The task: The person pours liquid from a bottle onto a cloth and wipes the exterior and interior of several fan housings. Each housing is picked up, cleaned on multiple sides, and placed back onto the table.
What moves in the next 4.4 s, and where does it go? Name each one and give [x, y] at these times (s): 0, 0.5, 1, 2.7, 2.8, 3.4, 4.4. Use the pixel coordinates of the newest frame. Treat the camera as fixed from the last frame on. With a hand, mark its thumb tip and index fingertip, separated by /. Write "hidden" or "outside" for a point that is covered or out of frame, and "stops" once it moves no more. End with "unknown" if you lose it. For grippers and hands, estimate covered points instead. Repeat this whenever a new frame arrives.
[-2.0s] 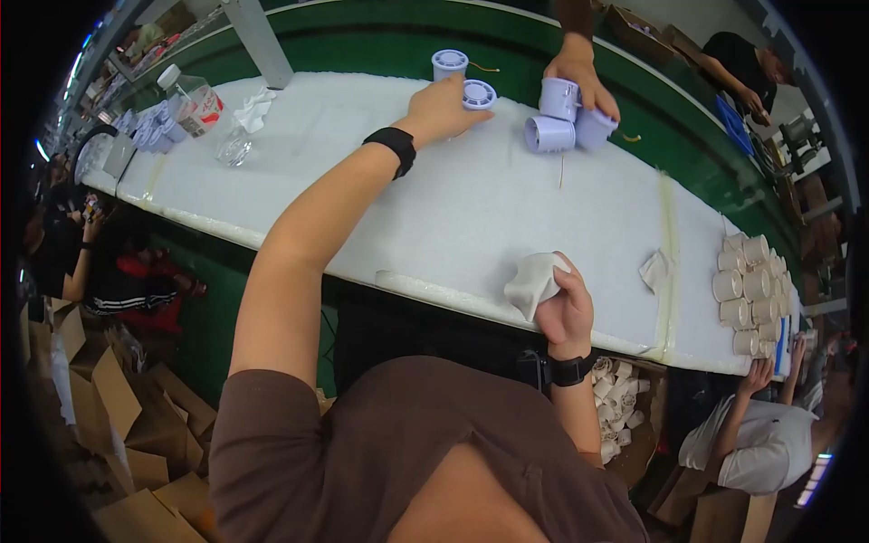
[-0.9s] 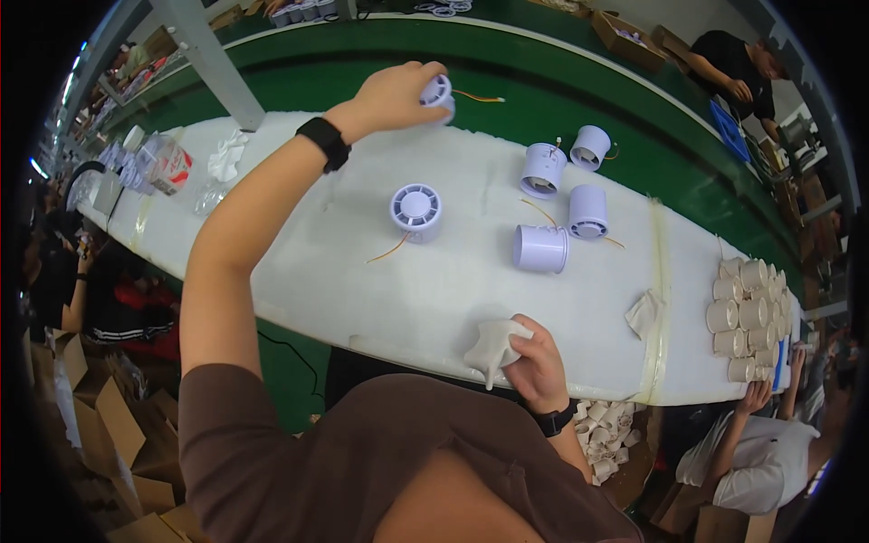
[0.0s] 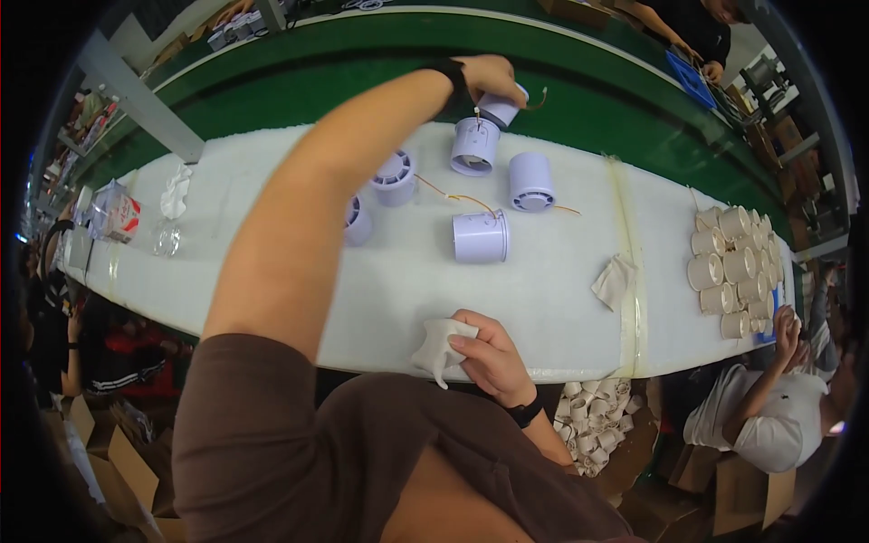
white wiping cloth: [441, 348] [442, 349] [442, 349] [446, 342] [446, 342] [458, 333] [463, 332]
lavender fan housing: [500, 106] [307, 172] hidden [313, 172] stops
lavender fan housing: [474, 145] [474, 145] [469, 154] [472, 173] stops
lavender fan housing: [481, 238] [481, 238] [481, 238] [449, 258] [440, 262] stops
left hand: [521, 112]/[504, 97] [331, 152]/[331, 115] [502, 151]/[485, 132] [446, 284]/[450, 234] [440, 286]/[441, 232] [122, 234]/[96, 258] [287, 90]/[279, 65]
right hand: [452, 339]/[445, 338] [454, 339]/[445, 336] [453, 340]/[444, 336] [460, 335]/[449, 326] [460, 332]/[450, 323] [477, 317]/[463, 306] [486, 313]/[473, 306]

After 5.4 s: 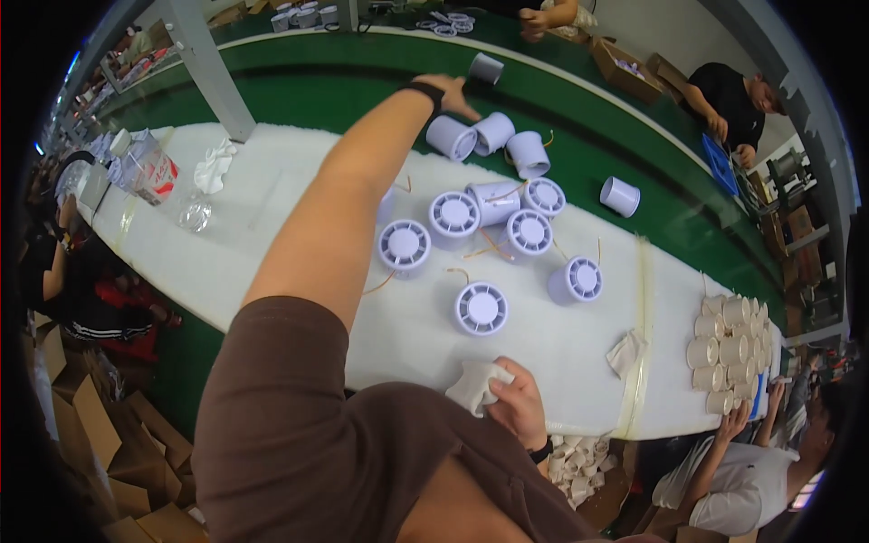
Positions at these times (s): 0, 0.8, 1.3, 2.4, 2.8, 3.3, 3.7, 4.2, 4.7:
lavender fan housing: [492, 133] [492, 133] [443, 132] [354, 210] stops
lavender fan housing: [528, 153] [528, 153] [528, 153] [485, 148] [478, 142] [484, 149] [462, 149] [456, 177] [456, 177]
lavender fan housing: [486, 68] [486, 68] [486, 68] [442, 129] [404, 195] stops
lavender fan housing: [619, 195] [619, 195] [619, 195] [619, 195] [619, 195] [619, 195] [619, 195] [619, 195] [473, 129]
left hand: [471, 117]/[457, 83] [423, 115]/[409, 101] [444, 155]/[455, 127] [494, 165]/[484, 136] [486, 155]/[486, 131] [508, 147]/[485, 119] [480, 153]/[465, 140] [468, 139]/[454, 117] [492, 149]/[487, 121]

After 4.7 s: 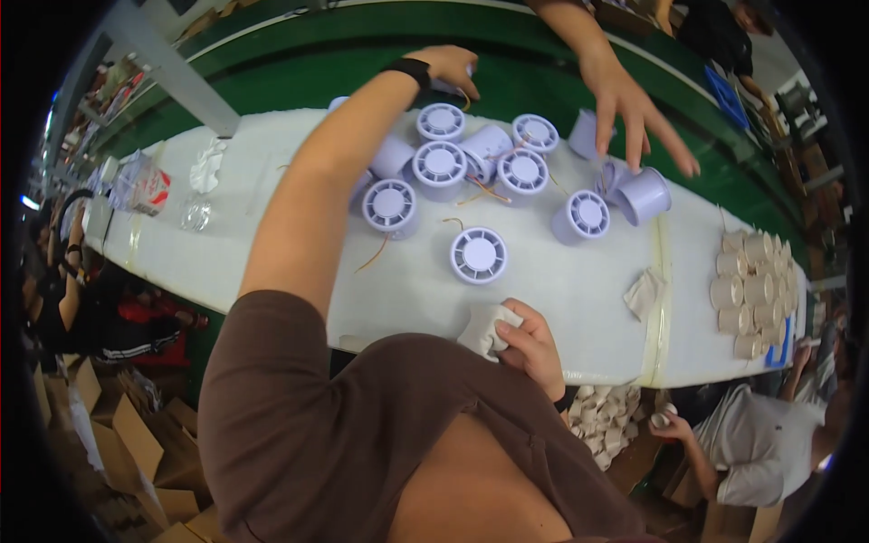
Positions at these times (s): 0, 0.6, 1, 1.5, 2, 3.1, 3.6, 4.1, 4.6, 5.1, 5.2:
white wiping cloth: [486, 329] [484, 329] [489, 324] [490, 322] [490, 318] [487, 338] [486, 327] [499, 320] [510, 329] [445, 315] [403, 334]
clear plastic bottle with white cap: [152, 190] [152, 190] [152, 190] [152, 190] [152, 190] [152, 190] [152, 190] [152, 190] [144, 187] [227, 403] [262, 417]
lavender fan housing: [452, 77] [316, 82] [246, 188] stops
lavender fan housing: hidden hidden hidden [586, 202] [586, 202] [625, 174] stops
left hand: [478, 95]/[470, 69] [342, 54]/[354, 37] [251, 150]/[246, 153] [232, 151]/[243, 155] [204, 140]/[208, 131] [656, 225]/[633, 182] [176, 170]/[196, 140] [140, 180]/[116, 195] [156, 171]/[130, 178] [247, 431]/[205, 370] [280, 453]/[240, 394]
right hand: [501, 325]/[491, 317] [495, 323]/[484, 313] [504, 314]/[491, 304] [507, 314]/[498, 295] [505, 309]/[496, 291] [493, 329]/[484, 322] [507, 310]/[493, 307] [507, 305]/[501, 303] [528, 325]/[525, 317] [481, 305]/[464, 277] [434, 313]/[412, 290]

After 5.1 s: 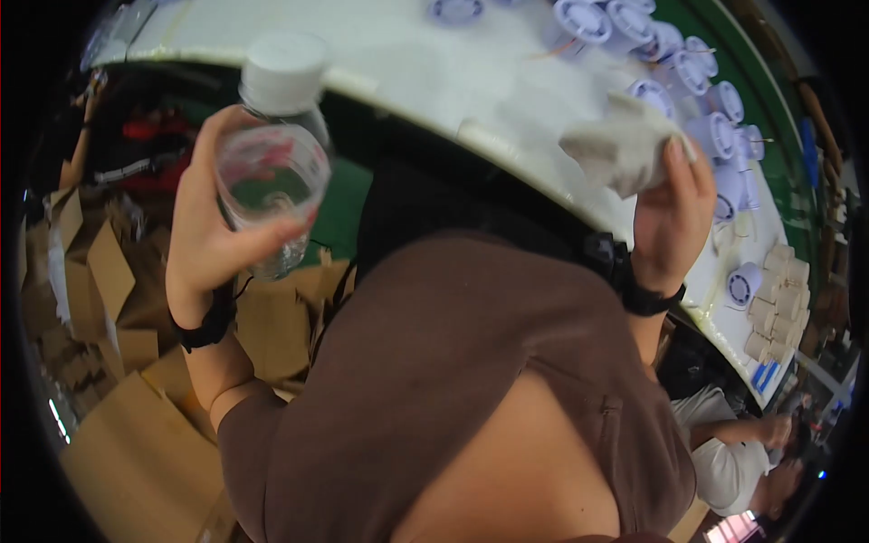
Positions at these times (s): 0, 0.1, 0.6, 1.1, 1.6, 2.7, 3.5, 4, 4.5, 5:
white wiping cloth: [625, 147] [580, 143] [488, 188] [477, 200] [471, 196] [550, 165] [532, 151] [575, 153] [446, 97] [486, 106]
clear plastic bottle with white cap: [276, 163] [317, 202] [370, 221] [385, 205] [389, 197] outside [234, 26] stops
lavender fan housing: outside outside outside outside outside outside outside [388, 89] [454, 124] [465, 123]
left hand: [293, 211]/[260, 108] [327, 260]/[298, 157] [364, 256]/[353, 181] [374, 227]/[392, 159] [370, 216]/[391, 151] unknown
right hand: [676, 152]/[660, 122] [644, 132]/[618, 102] [520, 171]/[492, 173] [503, 177]/[473, 186] [501, 173]/[469, 176] [605, 169]/[574, 144] [591, 146]/[561, 126] [630, 159]/[602, 132] [480, 146]/[451, 112] [496, 152]/[478, 113]

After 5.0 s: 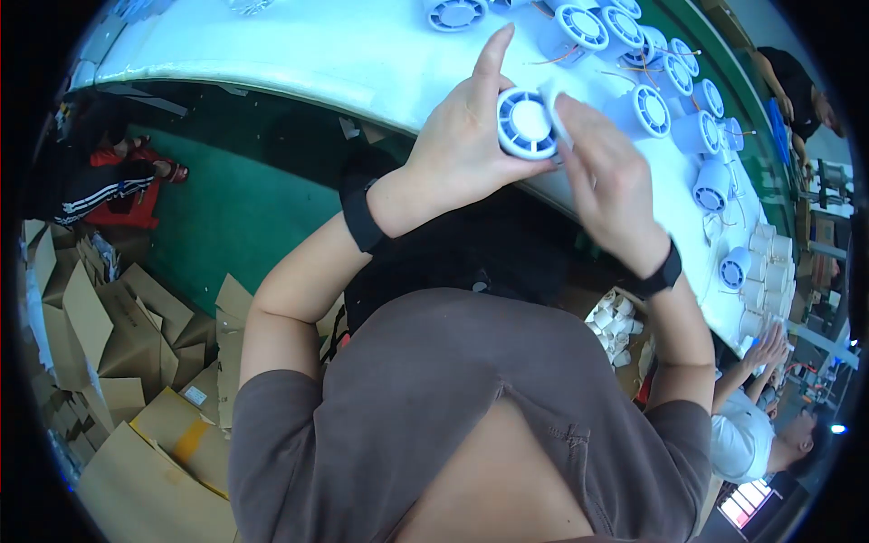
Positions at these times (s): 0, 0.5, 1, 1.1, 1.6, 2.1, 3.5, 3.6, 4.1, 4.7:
white wiping cloth: [554, 106] [614, 120] [507, 164] [520, 121] [561, 139] [523, 106] [560, 109] [567, 118] [621, 160] [608, 163]
lavender fan housing: [528, 124] [501, 111] [501, 128] [525, 161] [544, 161] [514, 137] [545, 141] [563, 179] outside outside
left hand: [544, 154]/[501, 26] [533, 117]/[506, 73] [466, 87]/[512, 108] [485, 109]/[501, 100] [502, 157]/[506, 89] [450, 59]/[532, 98] [542, 176]/[510, 71] [558, 220]/[522, 94] outside [459, 28]/outside
right hand: [563, 156]/[548, 113] [657, 128]/[626, 106] [542, 183]/[518, 124] [543, 190]/[523, 128] [581, 139]/[535, 121] [597, 144]/[574, 106] [588, 133]/[550, 102] [575, 117]/[511, 136] [662, 124]/[602, 124] [650, 125]/[591, 132]

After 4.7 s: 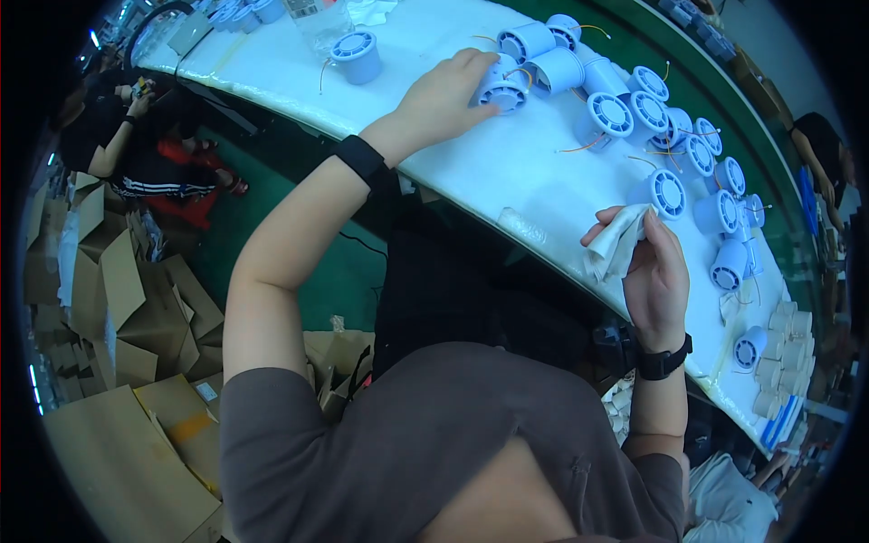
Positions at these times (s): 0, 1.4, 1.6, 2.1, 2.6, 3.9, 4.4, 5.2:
white wiping cloth: [615, 243] [513, 222] [545, 170] [606, 206] [545, 265] [537, 291] [523, 266] [558, 259]
lavender fan housing: [501, 86] [520, 180] [527, 186] [542, 199] [508, 216] [523, 249] [491, 229] [445, 151]
left hand: [506, 114]/[499, 55] [527, 207]/[503, 113] [539, 208]/[516, 111] [541, 175]/[535, 137] [473, 175]/[524, 146] [523, 243]/[530, 163] [515, 288]/[506, 161] [464, 163]/[439, 59]
right hand: [655, 208]/[603, 215] [535, 214]/[513, 175] [553, 200]/[539, 160] [598, 224]/[589, 176] [620, 190]/[563, 185] [579, 232]/[566, 205] [532, 255]/[526, 197] [589, 195]/[524, 237]

